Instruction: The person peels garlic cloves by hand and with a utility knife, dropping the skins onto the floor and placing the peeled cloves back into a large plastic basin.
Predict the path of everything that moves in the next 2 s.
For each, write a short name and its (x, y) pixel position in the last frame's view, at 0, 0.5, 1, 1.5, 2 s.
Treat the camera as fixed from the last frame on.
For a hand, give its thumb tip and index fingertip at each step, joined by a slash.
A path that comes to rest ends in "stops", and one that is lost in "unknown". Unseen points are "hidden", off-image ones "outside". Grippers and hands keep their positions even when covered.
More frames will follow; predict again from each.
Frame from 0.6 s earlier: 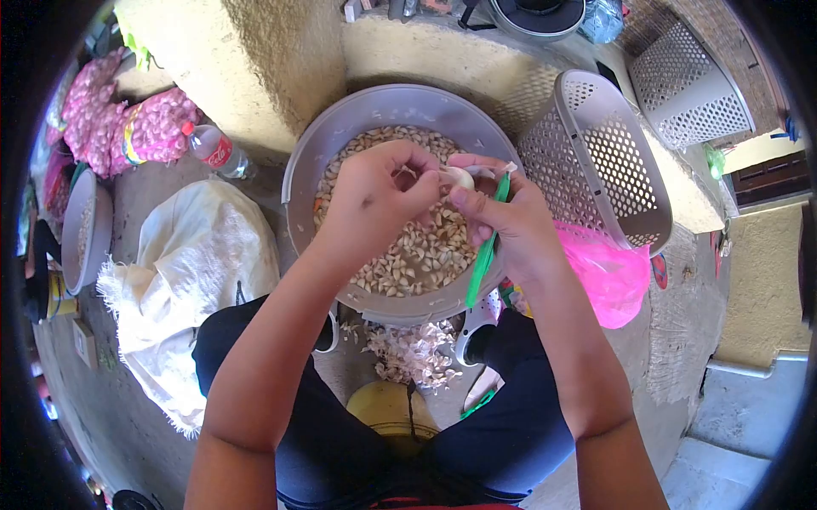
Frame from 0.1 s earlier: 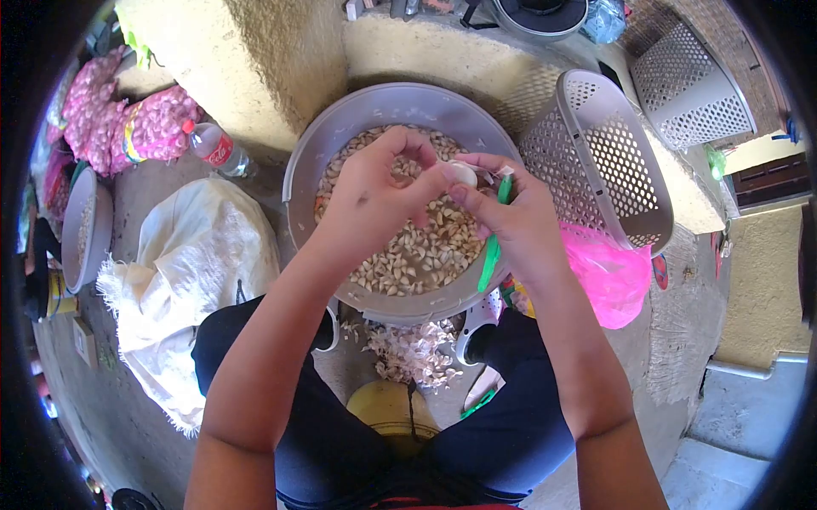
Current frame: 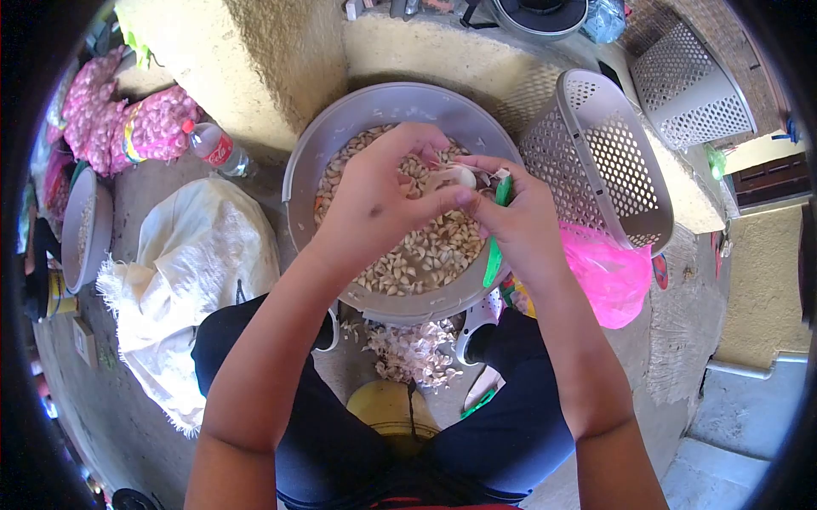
green utility knife: (497, 232) (501, 230) (495, 229) (491, 229) (489, 247)
left hand: (456, 182)/(444, 162) (438, 169)/(432, 170) (439, 158)/(441, 167) (439, 170)/(441, 168) (443, 176)/(439, 176)
right hand: (455, 192)/(461, 168) (467, 182)/(467, 160) (469, 176)/(467, 152) (459, 188)/(462, 156) (469, 186)/(463, 180)

